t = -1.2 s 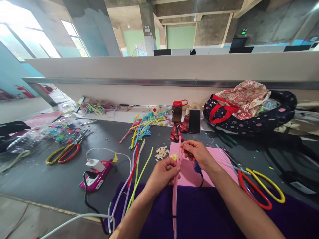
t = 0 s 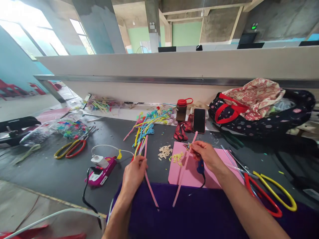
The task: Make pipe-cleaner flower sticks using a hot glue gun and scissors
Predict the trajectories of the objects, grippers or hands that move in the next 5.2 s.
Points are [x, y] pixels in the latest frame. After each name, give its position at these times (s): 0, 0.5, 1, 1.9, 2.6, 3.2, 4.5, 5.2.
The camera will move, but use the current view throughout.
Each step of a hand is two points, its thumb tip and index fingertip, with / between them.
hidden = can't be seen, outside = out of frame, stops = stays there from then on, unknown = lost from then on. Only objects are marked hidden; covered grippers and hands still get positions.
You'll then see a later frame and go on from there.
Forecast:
pink pipe cleaner: [184, 169] [187, 165] [188, 171] [186, 173] [178, 191] [173, 190] [179, 200] [178, 201]
pink pipe cleaner: [146, 174] [153, 173] [150, 179] [150, 168] stops
left hand: [147, 159]/[147, 161] [157, 156]/[158, 157] [152, 158]/[152, 158] [167, 152]/[169, 151] [175, 154]/[175, 158] [172, 153]/[173, 155] [183, 162]/[182, 167] [182, 161]/[181, 167]
right hand: [191, 145]/[192, 149] [199, 140]/[198, 142] [196, 142]/[195, 146] [192, 144]/[193, 149] [175, 165]/[178, 170] [177, 170]/[171, 168] [189, 167]/[187, 170] [206, 161]/[205, 164]

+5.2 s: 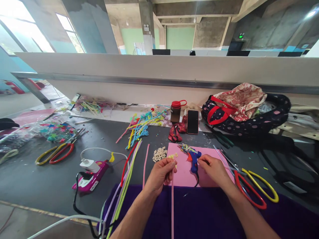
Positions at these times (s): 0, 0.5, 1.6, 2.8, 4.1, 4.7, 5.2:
pink pipe cleaner: [172, 202] [175, 208] [168, 209] [183, 208] [173, 210] [173, 210] [171, 209]
left hand: [176, 162]/[176, 168] [186, 174]/[184, 178] [182, 178]/[181, 179] [181, 173]/[181, 178] [185, 175]/[182, 181] [182, 175]/[181, 181] [183, 179]/[180, 182]
right hand: [199, 161]/[198, 165] [194, 165]/[199, 171] [186, 172]/[182, 172] [184, 176]/[180, 175] [185, 173]/[184, 176] [183, 173]/[181, 177] [183, 176]/[182, 180]

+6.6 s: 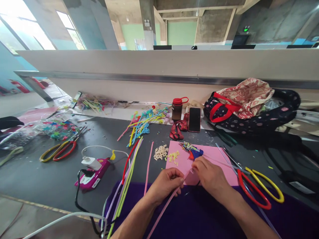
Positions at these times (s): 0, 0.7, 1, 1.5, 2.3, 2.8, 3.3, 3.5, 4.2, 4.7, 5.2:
pink pipe cleaner: [166, 204] [160, 209] [182, 173] [162, 205] [161, 210] [185, 181] [161, 206] [165, 203] [165, 202] [167, 200] [169, 203]
left hand: [186, 181]/[184, 180] [185, 175]/[184, 176] [185, 172]/[184, 178] [183, 172]/[181, 180] [184, 190]/[183, 192] [188, 185]/[184, 186] [186, 178]/[182, 178] [186, 179]/[184, 180] [187, 179]/[185, 184] [186, 182]/[186, 186] [190, 187]/[189, 190]
right hand: [196, 169]/[193, 171] [187, 177]/[178, 174] [187, 176]/[184, 170] [185, 177]/[181, 176] [186, 189]/[183, 189] [188, 183]/[188, 186] [186, 179]/[185, 180] [186, 177]/[187, 179] [193, 176]/[196, 179] [195, 171]/[192, 175] [192, 172]/[191, 173]

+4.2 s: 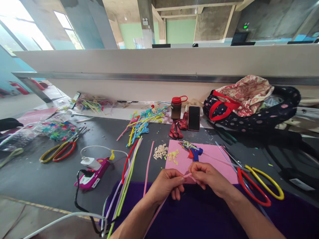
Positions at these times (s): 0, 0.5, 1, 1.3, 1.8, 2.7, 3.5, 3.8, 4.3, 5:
pink pipe cleaner: [164, 201] [166, 199] [168, 202] [165, 200] [159, 202] [167, 189] [164, 197] [162, 205] [165, 202] [168, 202]
left hand: [186, 178]/[184, 183] [185, 181]/[185, 185] [189, 186]/[188, 189] [184, 178]/[183, 182] [180, 171]/[177, 173] [181, 172]/[180, 172] [178, 169]/[177, 175] [187, 184]/[184, 188] [186, 173]/[181, 177] [183, 174]/[181, 178]
right hand: [191, 174]/[195, 178] [194, 170]/[192, 173] [191, 171]/[190, 172] [196, 169]/[191, 170] [183, 183]/[174, 177] [190, 177]/[178, 165] [189, 174]/[184, 177] [188, 180]/[185, 185] [191, 173]/[186, 170] [188, 177]/[188, 180]

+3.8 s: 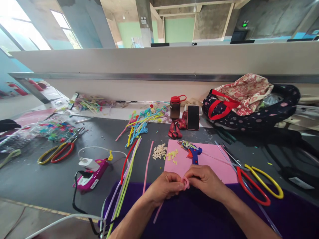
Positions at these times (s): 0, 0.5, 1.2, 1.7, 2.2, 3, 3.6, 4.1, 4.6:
pink pipe cleaner: [160, 206] [164, 203] [167, 203] [167, 199] [167, 200] [161, 207] [161, 209] [161, 206] [164, 202]
left hand: [186, 185]/[182, 188] [184, 174]/[180, 177] [181, 174]/[180, 178] [183, 174]/[180, 180] [188, 181]/[186, 184] [187, 174]/[189, 178] [187, 174]/[186, 178] [183, 172]/[181, 175] [185, 181]/[182, 183]
right hand: [187, 180]/[184, 185] [189, 173]/[185, 170] [187, 177]/[187, 181] [193, 162]/[193, 164] [192, 161]/[193, 164] [192, 166]/[193, 169] [193, 166]/[195, 169] [192, 174]/[191, 169] [196, 177]/[191, 177]

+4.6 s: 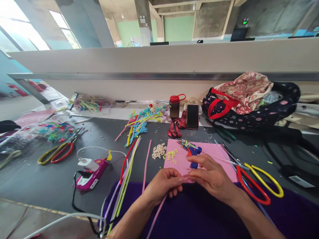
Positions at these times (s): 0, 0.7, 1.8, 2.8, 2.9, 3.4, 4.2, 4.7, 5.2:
pink pipe cleaner: [163, 202] [154, 215] [185, 183] [181, 177] [181, 176] [184, 182] stops
bunch of pastel pipe-cleaner flower sticks: hidden hidden [244, 171] [244, 171] [244, 171] [244, 171] [242, 166] [236, 158] [198, 140]
left hand: [184, 180]/[181, 183] [190, 190]/[187, 192] [183, 184]/[183, 186] [180, 178]/[183, 178] [179, 177]/[182, 178] [179, 177]/[182, 179] [180, 178]/[184, 180] stops
right hand: [194, 176]/[189, 176] [186, 180]/[188, 185] [184, 177]/[184, 183] [182, 179]/[183, 186] [181, 178]/[182, 184] [181, 178]/[182, 185] [244, 168]/[246, 167] [242, 166]/[239, 167] [210, 145]/[208, 151]

